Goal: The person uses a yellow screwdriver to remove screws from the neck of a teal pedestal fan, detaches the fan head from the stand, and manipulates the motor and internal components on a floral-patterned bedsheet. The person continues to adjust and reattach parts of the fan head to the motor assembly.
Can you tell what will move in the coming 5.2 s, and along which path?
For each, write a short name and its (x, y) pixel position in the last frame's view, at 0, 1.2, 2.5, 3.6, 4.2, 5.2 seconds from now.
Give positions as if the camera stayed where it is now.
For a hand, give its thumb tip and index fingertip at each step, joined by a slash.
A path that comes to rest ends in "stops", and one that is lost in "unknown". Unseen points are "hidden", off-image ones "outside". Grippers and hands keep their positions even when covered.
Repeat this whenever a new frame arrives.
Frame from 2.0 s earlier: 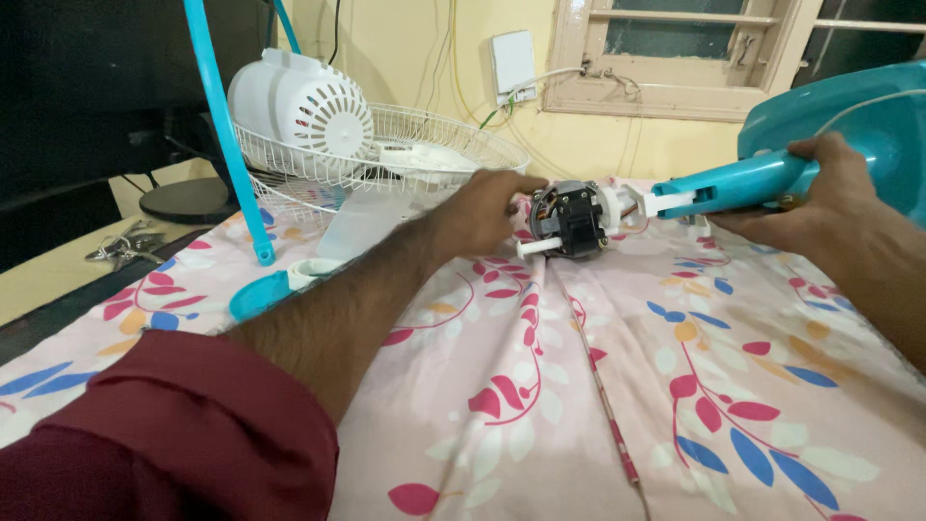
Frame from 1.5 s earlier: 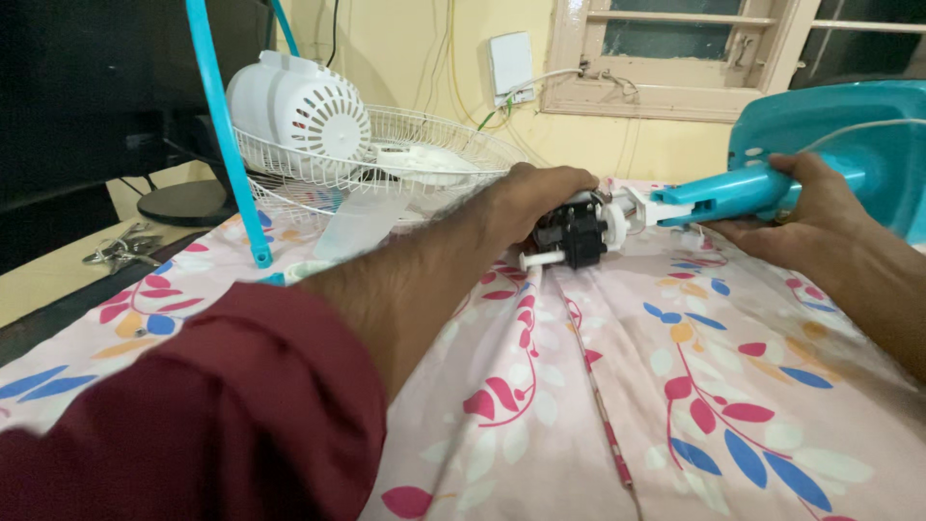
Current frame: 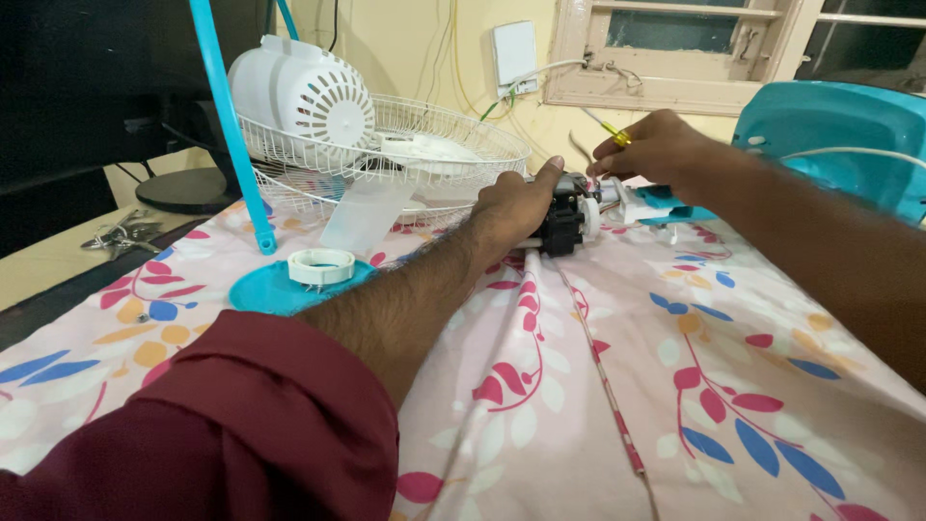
fan motor with black gearbox: (564, 214) (573, 205) (573, 202) (585, 183) (571, 179) (578, 181)
teal fan stand with base: (817, 159) (817, 159) (817, 159) (817, 159) (836, 161) (849, 164)
yellow screwdriver: (619, 137) (651, 203) (660, 209) hidden (689, 139) (707, 133)
left hand: (560, 162)/(516, 186) (593, 174)/(521, 183) (616, 249)/(589, 205) (616, 257)/(554, 144) (593, 252)/(542, 140) (613, 250)/(536, 150)
right hand: (597, 166)/(598, 161) (626, 210)/(633, 218) (624, 203)/(635, 215) (640, 193)/(643, 205) (666, 223)/(682, 148) (658, 210)/(690, 137)

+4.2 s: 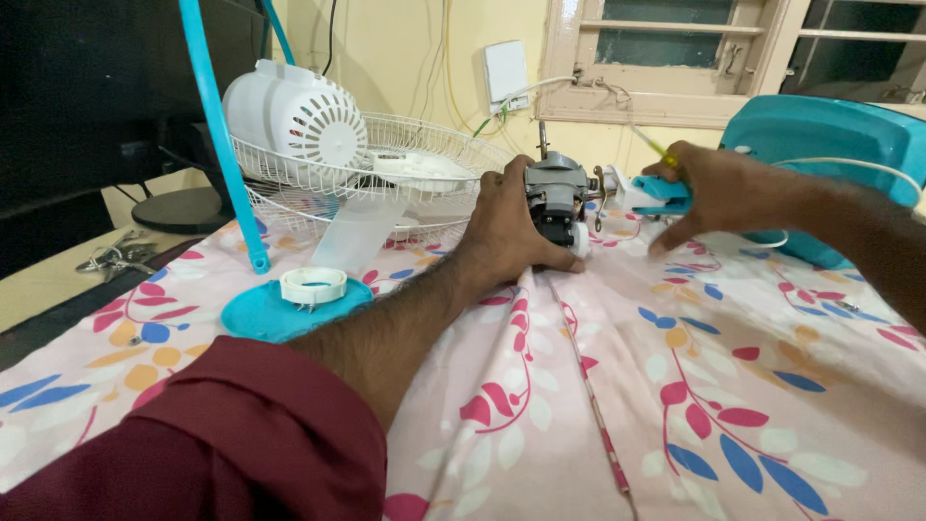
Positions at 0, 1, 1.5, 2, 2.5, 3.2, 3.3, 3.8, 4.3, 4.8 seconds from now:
teal fan stand with base: (803, 181) (817, 182) (809, 181) (820, 186) (813, 190) (775, 176) (776, 171) (760, 182) (750, 185) (750, 185)
yellow screwdriver: (668, 159) (685, 153) (653, 139) (660, 140) (664, 151) (678, 174) (681, 182) (680, 160) (659, 191) (660, 203)
left hand: (579, 270)/(527, 163) (598, 268)/(521, 173) (594, 269)/(528, 162) (600, 269)/(521, 170) (588, 276)/(523, 177) (579, 270)/(526, 191) (582, 267)/(526, 191) (585, 270)/(515, 177) (584, 269)/(512, 173) (586, 255)/(548, 204)
right hand: (650, 240)/(662, 168) (642, 227)/(669, 156) (603, 206)/(651, 171) (633, 227)/(660, 168) (647, 228)/(671, 176) (672, 233)/(684, 197) (671, 235)/(679, 202) (667, 218)/(667, 184) (607, 217)/(624, 225) (606, 224)/(606, 229)

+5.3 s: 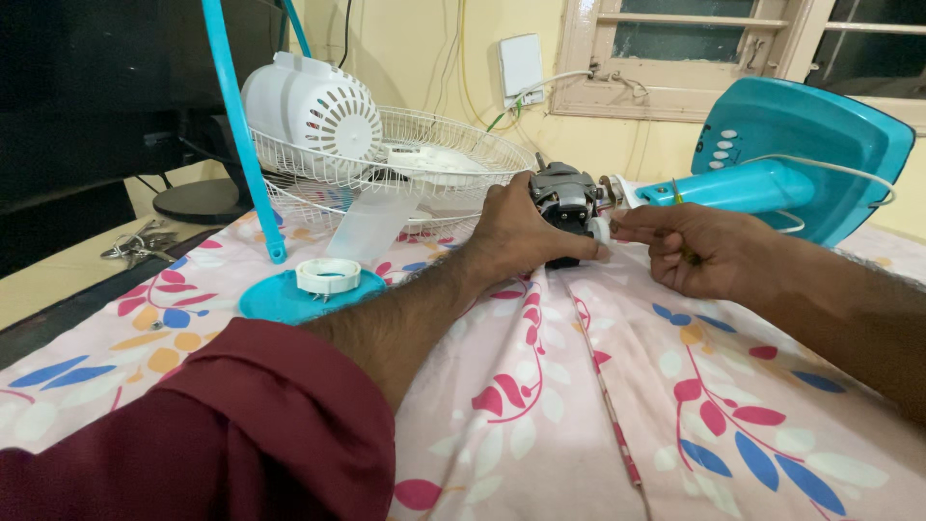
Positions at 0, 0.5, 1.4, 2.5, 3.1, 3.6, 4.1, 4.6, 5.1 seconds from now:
fan motor with black gearbox: (564, 205) (564, 210) (559, 210) (569, 219) (551, 216) (563, 183) (552, 194) stops
teal fan stand with base: (774, 181) (774, 181) (792, 181) (863, 213) (827, 206) (788, 187) (764, 183) (748, 201) (748, 201)
yellow screwdriver: (679, 200) (676, 201) (664, 167) (662, 181) (661, 183) (680, 174) (684, 163) (684, 129) (660, 51)
left hand: (602, 258)/(558, 195) (607, 238)/(577, 223) (583, 227)/(568, 199) (559, 183)/(547, 194) (580, 219)/(522, 210) (579, 212)/(504, 151) (582, 222)/(507, 158) (580, 219)/(505, 162) (577, 213)/(513, 180)
right hand: (624, 219)/(633, 227) (631, 221)/(633, 225) (633, 249)/(658, 185) (657, 252)/(680, 199) (643, 253)/(671, 208) (642, 222)/(669, 181) (624, 216)/(659, 173) (600, 175)/(661, 156) (598, 80)/(641, 73)

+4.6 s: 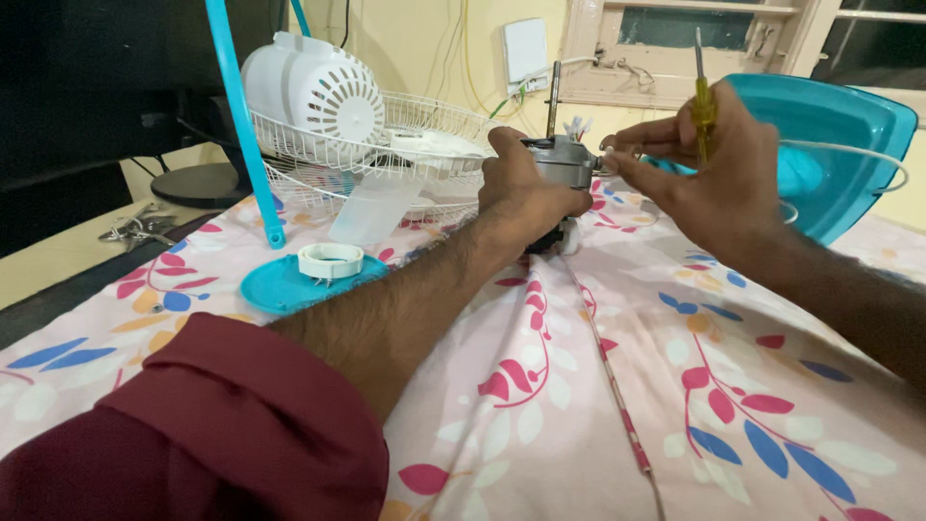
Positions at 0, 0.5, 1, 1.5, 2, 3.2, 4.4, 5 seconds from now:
fan motor with black gearbox: (558, 177) (558, 174) (559, 179) (566, 176) (569, 195) (573, 202) (566, 212) (572, 223)
yellow screwdriver: (703, 110) (679, 28) (620, 64) (624, 75) (704, 121) (699, 186) (641, 200) (683, 147)
left hand: (590, 205)/(514, 146) (587, 199)/(521, 165) (589, 207)/(527, 157) (597, 203)/(534, 152) (598, 184)/(545, 189) (596, 148)/(593, 186) (563, 156)/(562, 222) (585, 140)/(522, 187)
right hand: (613, 159)/(678, 139) (612, 59)/(657, 53) (570, 102)/(595, 115) (579, 104)/(576, 110) (650, 188)/(697, 166) (658, 198)/(645, 213) (629, 259)/(649, 229) (634, 202)/(684, 186)

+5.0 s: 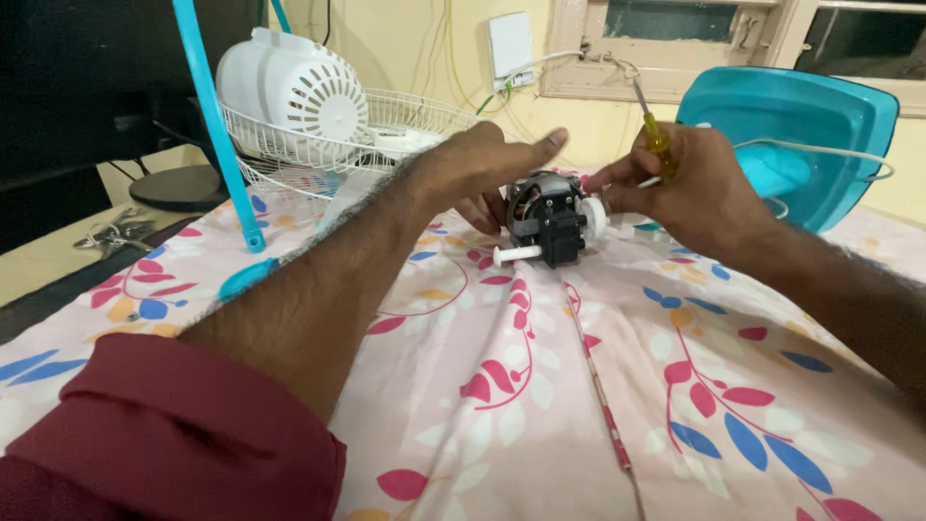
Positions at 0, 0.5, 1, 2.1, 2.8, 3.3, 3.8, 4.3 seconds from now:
fan motor with black gearbox: (548, 217) (563, 206) (561, 202) (559, 200) stops
yellow screwdriver: (655, 139) (666, 149) (662, 143) (658, 151) (706, 204) (726, 298) stops
left hand: (558, 133)/(498, 182) (572, 267)/(539, 199) (570, 253)/(561, 183) (602, 224)/(580, 186) (598, 217)/(586, 193) (595, 214)/(585, 190) stops
right hand: (608, 194)/(655, 178) (616, 200)/(658, 186) (610, 186)/(653, 176) (602, 190)/(636, 186) (667, 221)/(708, 255) (814, 248)/(816, 243) (825, 272)/(839, 271) (800, 263)/(818, 265)

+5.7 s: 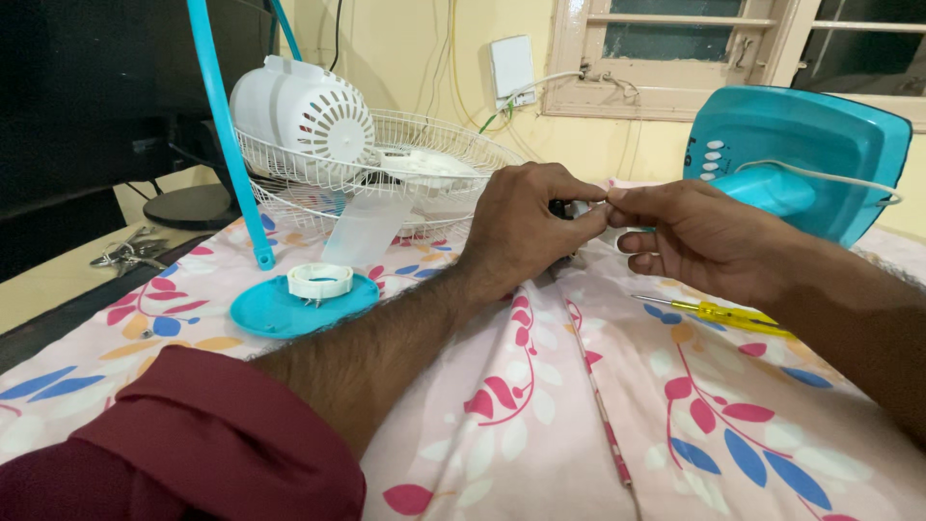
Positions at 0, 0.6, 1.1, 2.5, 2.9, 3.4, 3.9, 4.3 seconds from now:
fan motor with black gearbox: (561, 214) (562, 209) (559, 208) (548, 228) stops
small metal screw: hidden (611, 195) (606, 194) (597, 220) (594, 219) (597, 223) (594, 216) (591, 217)
left hand: (601, 217)/(599, 196) (604, 210)/(600, 203) (598, 204)/(593, 204) (577, 259)/(574, 213) stops
right hand: (618, 191)/(606, 208) (632, 195)/(616, 196) (626, 196)/(612, 195) (615, 219)/(602, 228) (608, 221)/(600, 229) (618, 220)/(604, 228) (600, 214)/(596, 243) (594, 206)/(606, 250)

